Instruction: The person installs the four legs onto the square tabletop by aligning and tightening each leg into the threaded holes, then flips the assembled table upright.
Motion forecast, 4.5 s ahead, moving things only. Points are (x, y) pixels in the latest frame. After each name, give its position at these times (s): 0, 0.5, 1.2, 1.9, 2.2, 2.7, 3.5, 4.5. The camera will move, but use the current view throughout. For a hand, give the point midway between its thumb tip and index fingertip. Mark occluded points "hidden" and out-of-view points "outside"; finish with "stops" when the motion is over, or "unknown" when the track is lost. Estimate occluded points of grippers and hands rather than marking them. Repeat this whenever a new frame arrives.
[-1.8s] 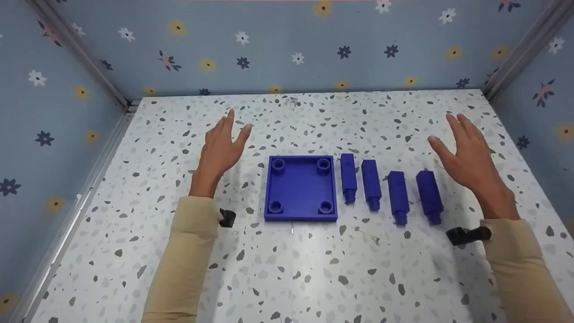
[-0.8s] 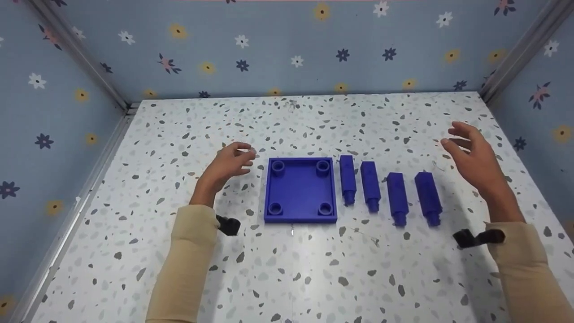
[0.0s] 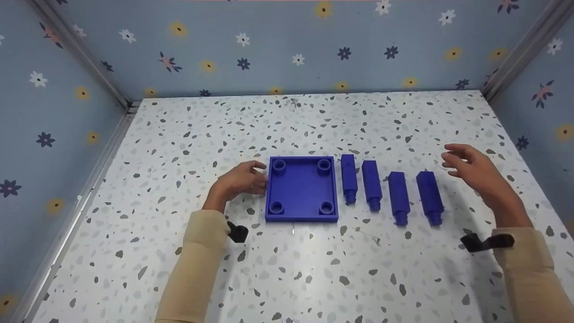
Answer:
blue square table leg: (430, 196) (430, 196) (430, 196) (430, 197) (430, 196) (430, 197) (433, 195) (423, 185)
right hand: (437, 146) (433, 153) (423, 165) (420, 173) (421, 176) (421, 175) (428, 175) (421, 166)

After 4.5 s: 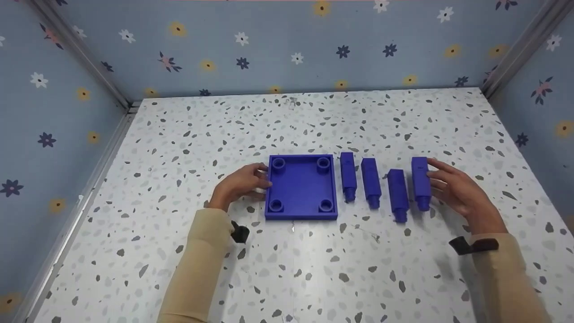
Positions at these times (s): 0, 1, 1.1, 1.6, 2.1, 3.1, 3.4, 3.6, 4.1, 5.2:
blue square table leg: (422, 182) (396, 170) (394, 169) (380, 161) (365, 157) (339, 157) (328, 157) (323, 156) (313, 153) (292, 149)
right hand: (420, 163) (397, 150) (395, 148) (382, 141) (369, 136) (342, 133) (332, 133) (325, 132) (314, 130) (291, 129)

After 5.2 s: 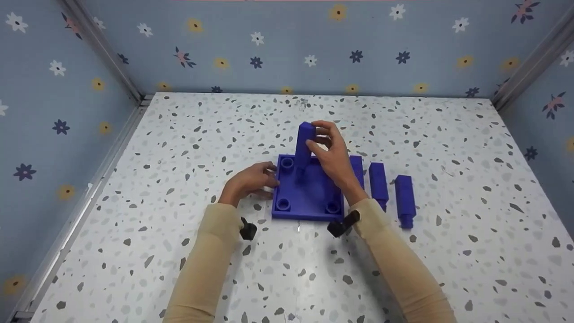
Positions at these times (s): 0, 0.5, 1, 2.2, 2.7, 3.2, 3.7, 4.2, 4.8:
blue square table leg: (304, 149) (294, 148) (290, 146) (284, 151) stops
right hand: (303, 129) (292, 128) (289, 126) (282, 134) (284, 129) stops

